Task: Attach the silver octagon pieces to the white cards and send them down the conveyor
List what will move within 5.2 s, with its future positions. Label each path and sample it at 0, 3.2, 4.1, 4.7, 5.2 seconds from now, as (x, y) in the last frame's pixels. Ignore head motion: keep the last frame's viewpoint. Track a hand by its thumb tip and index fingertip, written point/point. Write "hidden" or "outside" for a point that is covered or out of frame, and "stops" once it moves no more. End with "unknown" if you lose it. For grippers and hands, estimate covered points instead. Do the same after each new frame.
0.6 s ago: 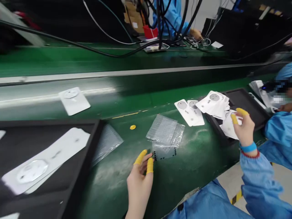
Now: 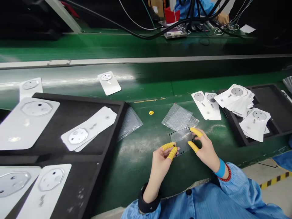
white card with silver octagon: (109, 83) (165, 100) (196, 154) (201, 156) (192, 166)
left hand: (180, 149)/(176, 146) (170, 116)/(160, 106) (191, 168)/(185, 153) (200, 166)/(191, 148) (194, 155)/(183, 145)
right hand: (192, 141)/(190, 131) (196, 126)/(195, 126) (202, 142)/(206, 137) (201, 151)/(211, 129) (192, 151)/(194, 137)

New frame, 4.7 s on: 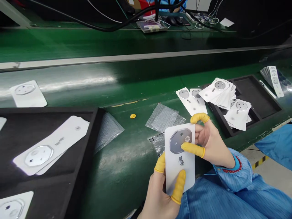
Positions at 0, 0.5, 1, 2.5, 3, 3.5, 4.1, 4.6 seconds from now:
white card with silver octagon: (180, 159) (165, 175) hidden hidden hidden (137, 163) (166, 171) (168, 173)
clear sheet with black dot stickers: (157, 145) (157, 145) (164, 147) hidden hidden (156, 132) (139, 138) (139, 138)
left hand: (183, 167)/(174, 149) (176, 158)/(166, 148) unknown
right hand: (180, 153)/(191, 127) (172, 155)/(174, 138) (170, 148)/(165, 145) (156, 155)/(158, 157) unknown

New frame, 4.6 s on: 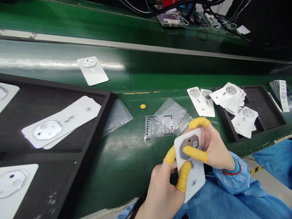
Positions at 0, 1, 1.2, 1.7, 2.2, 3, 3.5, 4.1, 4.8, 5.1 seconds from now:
white card with silver octagon: (190, 164) (249, 125) (245, 123) stops
white card with silver octagon: (93, 71) (93, 71) (93, 71) (93, 71) (93, 71) (93, 71) (93, 71) (93, 71) (93, 71) (131, 61)
clear sheet with black dot stickers: (159, 127) (160, 127) (157, 128) (171, 140) (183, 147) (178, 153) (178, 147) (185, 154) (174, 148) (174, 154)
left hand: (189, 170)/(188, 167) (152, 130)/(146, 124) (149, 131)/(150, 128) (164, 146)/(152, 131) (179, 142)/(174, 137) (175, 136)/(173, 139) (169, 137)/(167, 139) (177, 145)/(172, 146) (159, 144)/(160, 143) (146, 74)/(138, 70)
right hand: (185, 149)/(191, 130) (252, 114)/(257, 113) (242, 114)/(249, 109) (173, 137)/(172, 123) (182, 132)/(180, 128) (179, 140)/(171, 137) (179, 142)/(169, 141) (183, 148)/(176, 148) (176, 142)/(173, 144) (180, 131)/(178, 134)

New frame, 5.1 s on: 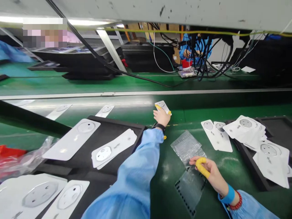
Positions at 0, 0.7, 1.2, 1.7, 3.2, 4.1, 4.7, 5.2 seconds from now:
white card with silver octagon: (163, 109) (195, 141) hidden hidden outside (176, 211) outside outside
clear sheet with black dot stickers: (191, 189) (191, 189) (191, 189) (191, 189) (202, 183) (193, 180) (191, 189) (191, 189)
left hand: (169, 112)/(164, 109) (188, 149)/(178, 136) outside/(203, 200) outside/(208, 211) (195, 184)/(194, 189) (178, 188)/(170, 168) outside outside
right hand: (196, 165)/(194, 168) (211, 158)/(210, 158) (218, 198)/(217, 198) (225, 215)/(229, 183) (201, 175)/(197, 168) (199, 176)/(196, 178) (201, 212)/(199, 217) outside/(209, 195)

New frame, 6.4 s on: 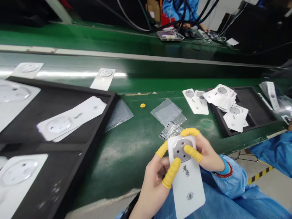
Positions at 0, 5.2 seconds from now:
white card with silver octagon: (187, 175) (236, 117)
right hand: (183, 149)/(179, 137) (187, 132)/(188, 134)

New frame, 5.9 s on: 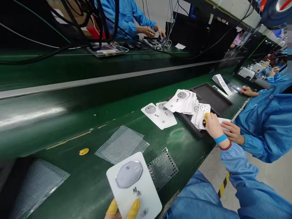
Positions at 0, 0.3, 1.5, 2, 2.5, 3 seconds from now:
white card with silver octagon: hidden (139, 188) (160, 188) (161, 190) (162, 192) (158, 195)
white card with black camera disc: (216, 123) (237, 119) hidden hidden hidden hidden
right hand: (206, 121)/(204, 119) (235, 120)/(232, 116) (153, 193)/(170, 160) (153, 194)/(170, 160) (154, 199)/(168, 158) (153, 185)/(160, 152)

